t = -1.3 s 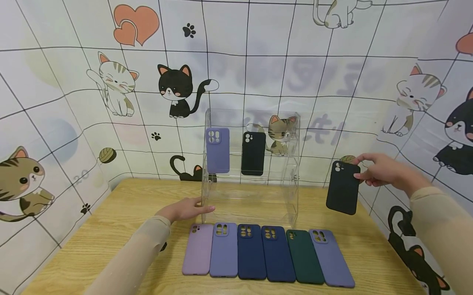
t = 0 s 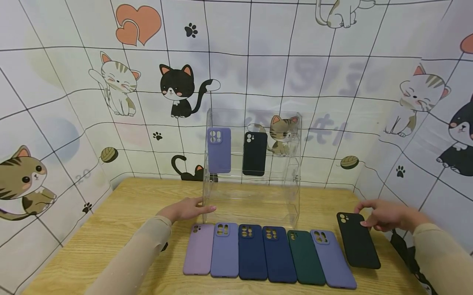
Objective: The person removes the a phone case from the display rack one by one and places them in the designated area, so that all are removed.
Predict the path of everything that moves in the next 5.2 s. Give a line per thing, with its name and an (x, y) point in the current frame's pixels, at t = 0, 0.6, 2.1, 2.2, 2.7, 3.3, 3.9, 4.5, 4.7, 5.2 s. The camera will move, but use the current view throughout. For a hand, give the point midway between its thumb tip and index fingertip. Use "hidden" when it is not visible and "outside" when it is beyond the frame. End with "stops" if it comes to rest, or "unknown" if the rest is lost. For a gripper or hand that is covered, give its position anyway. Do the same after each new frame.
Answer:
black phone case: (358, 240) (361, 256) (354, 267) stops
right hand: (361, 220) (358, 233) (347, 218) (339, 212) (300, 204) (290, 205) (292, 207) stops

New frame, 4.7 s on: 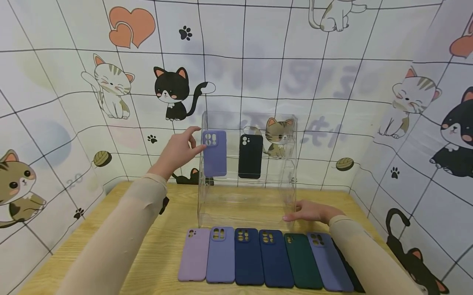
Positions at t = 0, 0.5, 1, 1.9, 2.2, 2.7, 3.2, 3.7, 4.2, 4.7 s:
lavender phone case: (215, 152) (215, 153) (219, 154) (216, 139) (209, 149) (183, 194) (166, 237) (164, 251) (169, 252) (170, 252)
left hand: (206, 138) (211, 139) (215, 142) (206, 127) (197, 134) (175, 178) (163, 219) (161, 232) (166, 233) (167, 234)

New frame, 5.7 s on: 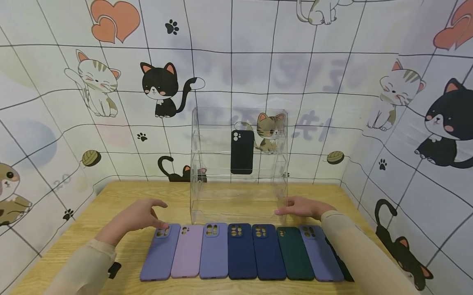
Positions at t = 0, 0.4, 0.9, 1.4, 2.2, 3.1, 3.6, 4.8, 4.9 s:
black phone case: (242, 152) (242, 152) (242, 152) (242, 152) (242, 152) (242, 151) (233, 140) (161, 185) (154, 192)
left hand: (170, 217) (184, 194) (216, 153) (238, 138) (238, 142) (237, 141) (225, 130) (154, 172) (148, 178)

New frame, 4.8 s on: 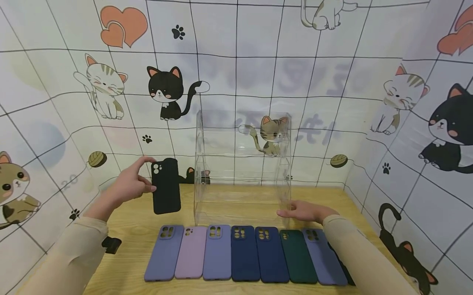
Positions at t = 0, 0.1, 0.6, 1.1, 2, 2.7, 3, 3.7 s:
black phone case: (166, 186) (159, 193) (131, 230) (129, 244) (135, 253) stops
left hand: (159, 174) (153, 179) (130, 213) (129, 229) (135, 238) stops

